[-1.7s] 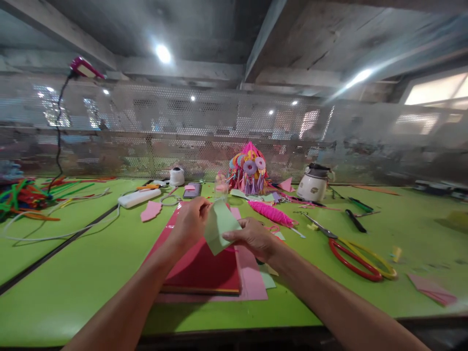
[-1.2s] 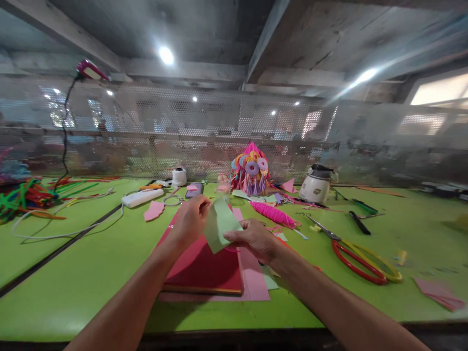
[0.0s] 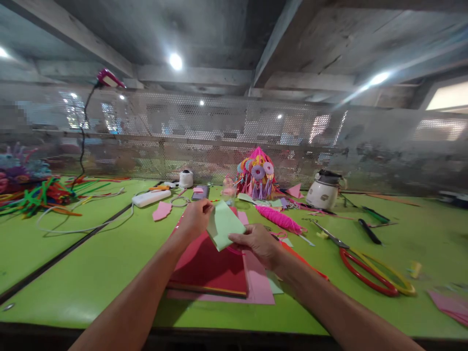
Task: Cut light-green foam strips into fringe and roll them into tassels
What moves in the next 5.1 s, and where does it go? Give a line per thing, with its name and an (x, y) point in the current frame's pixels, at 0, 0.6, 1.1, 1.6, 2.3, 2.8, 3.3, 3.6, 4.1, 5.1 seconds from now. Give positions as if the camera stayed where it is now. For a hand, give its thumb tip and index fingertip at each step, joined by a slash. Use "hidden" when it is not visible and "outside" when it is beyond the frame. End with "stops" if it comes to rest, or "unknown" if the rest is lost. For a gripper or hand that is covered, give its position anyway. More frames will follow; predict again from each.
light-green foam sheet: (224, 225) (236, 204) (236, 205) (234, 204) (235, 204) (231, 204) (233, 218) (239, 221) (234, 223) (236, 219)
left hand: (213, 208)/(214, 212) (234, 211)/(239, 213) (244, 224)/(238, 226) (240, 225)/(237, 229) (240, 224)/(236, 228) (235, 227)/(238, 224) (225, 231)/(232, 227) (229, 234)/(235, 239) (230, 217)/(234, 221) (233, 219)/(239, 219)
right hand: (228, 236)/(234, 244) (239, 218)/(244, 226) (239, 220)/(241, 224) (239, 221)/(246, 229) (243, 221)/(243, 227) (243, 219)/(245, 227) (247, 213)/(242, 218) (244, 218)/(240, 222) (242, 219)/(247, 227) (248, 219)/(238, 218)

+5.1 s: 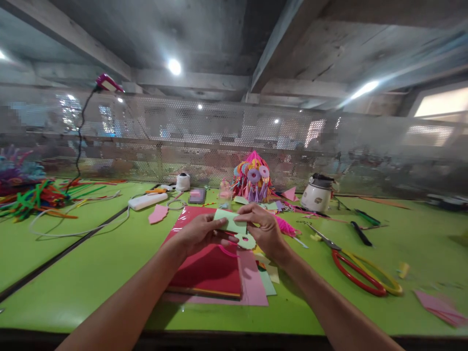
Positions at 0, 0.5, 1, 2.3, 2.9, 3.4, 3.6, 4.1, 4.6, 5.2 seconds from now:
light-green foam sheet: (231, 221) (232, 222) (229, 227) (227, 231) (226, 233) (229, 236) (232, 241) (237, 224) stops
left hand: (228, 221)/(234, 222) (228, 222)/(234, 221) (225, 222)/(230, 221) (225, 230)/(228, 226) (224, 234)/(225, 230) (230, 235)/(225, 232) (232, 239)/(225, 232) (234, 225)/(232, 227) (234, 225)/(228, 231) (236, 225)/(229, 232)
right hand: (243, 222)/(233, 220) (243, 222)/(235, 220) (238, 228)/(232, 228) (234, 236)/(230, 236) (234, 238)/(226, 241) (234, 230)/(227, 226) (228, 233)/(228, 235) (237, 218)/(235, 220) stops

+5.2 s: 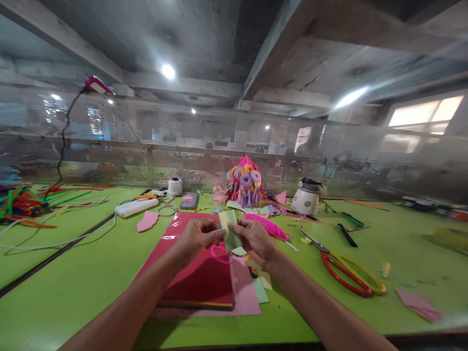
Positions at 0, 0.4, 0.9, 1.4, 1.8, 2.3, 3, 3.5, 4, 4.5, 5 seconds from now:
light-green foam sheet: (230, 230) (230, 230) (230, 229) (229, 230) (229, 229) (230, 231) (228, 232) (226, 233) (223, 228) (219, 224) (218, 222)
left hand: (228, 231)/(221, 238) (227, 231)/(220, 238) (227, 230)/(222, 239) (228, 229)/(223, 239) (228, 228)/(222, 240) (229, 228)/(222, 241) (227, 231)/(220, 242) (224, 231)/(219, 241) (221, 229)/(217, 237) (217, 225)/(212, 234) (216, 225)/(212, 234)
right hand: (229, 224)/(228, 226) (229, 225)/(230, 227) (229, 225)/(230, 230) (229, 224)/(233, 231) (229, 224)/(232, 231) (228, 224)/(230, 230) (230, 224)/(233, 235) (231, 222)/(235, 236) (229, 226)/(234, 238) (228, 227)/(236, 238) (227, 228)/(240, 238)

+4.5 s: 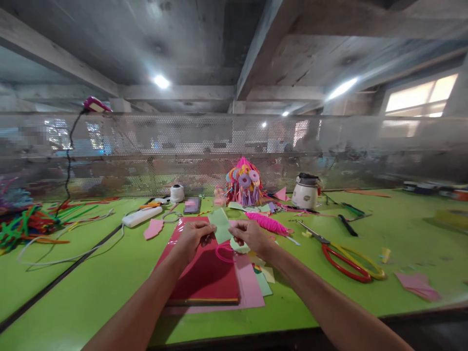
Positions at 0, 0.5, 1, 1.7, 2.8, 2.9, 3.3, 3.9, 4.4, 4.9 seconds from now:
light-green foam sheet: (220, 225) (218, 223) (228, 238) (229, 238) (219, 228) (220, 227) (219, 226) (217, 226) (220, 225) (221, 224)
left hand: (218, 227)/(214, 235) (216, 226)/(214, 235) (224, 236)/(219, 247) (223, 237)/(220, 247) (222, 228)/(221, 237) (223, 228)/(223, 237) (224, 226)/(225, 236) (219, 222)/(220, 230) (223, 224)/(226, 229) (226, 224)/(225, 231)
right hand: (229, 227)/(237, 237) (227, 228)/(241, 237) (230, 222)/(237, 233) (235, 213)/(234, 231) (228, 237)/(223, 230) (228, 236)/(224, 226) (231, 237)/(225, 226) (226, 231)/(222, 229) (224, 229)/(226, 240) (224, 231)/(223, 237)

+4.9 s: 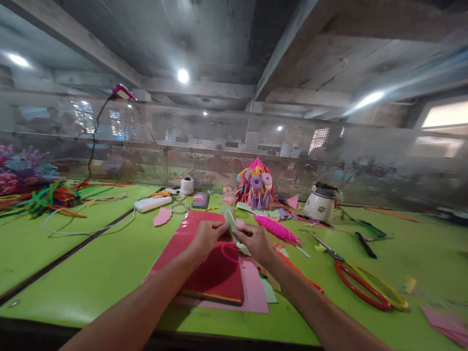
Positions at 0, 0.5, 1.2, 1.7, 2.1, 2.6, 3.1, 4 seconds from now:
light-green foam sheet: (231, 223) (231, 224) (235, 230) (234, 231) (237, 233) (238, 236) (239, 240) (230, 227)
left hand: (237, 224)/(235, 231) (234, 226)/(234, 234) (234, 229)/(237, 235) (234, 229)/(237, 233) (238, 229)/(239, 235) (239, 232)/(238, 238) (239, 234)/(237, 244) (231, 224)/(227, 235)
right hand: (233, 231)/(231, 237) (232, 231)/(231, 236) (237, 225)/(235, 232) (237, 224)/(235, 232) (238, 223)/(239, 232) (240, 222)/(242, 230) (242, 219)/(248, 233) (232, 227)/(235, 242)

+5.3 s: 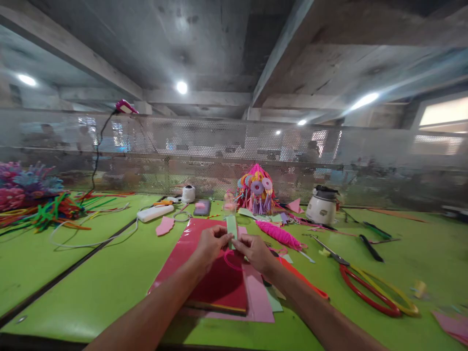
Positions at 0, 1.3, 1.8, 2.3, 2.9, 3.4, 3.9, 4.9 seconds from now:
light-green foam sheet: (232, 231) (239, 242) (240, 237) (240, 238) (241, 236) (238, 232) (240, 228) (243, 227)
left hand: (236, 233)/(232, 237) (243, 242)/(237, 247) (240, 240)/(238, 239) (237, 239)/(237, 237) (237, 234)/(235, 235) (240, 235)/(236, 235) (237, 231)/(237, 227) (236, 233)/(238, 234)
right hand: (231, 240)/(237, 251) (243, 244)/(243, 242) (253, 240)/(250, 237) (256, 240)/(250, 235) (254, 238)/(248, 235) (250, 234)/(247, 229) (248, 232)/(242, 227) (252, 233)/(250, 234)

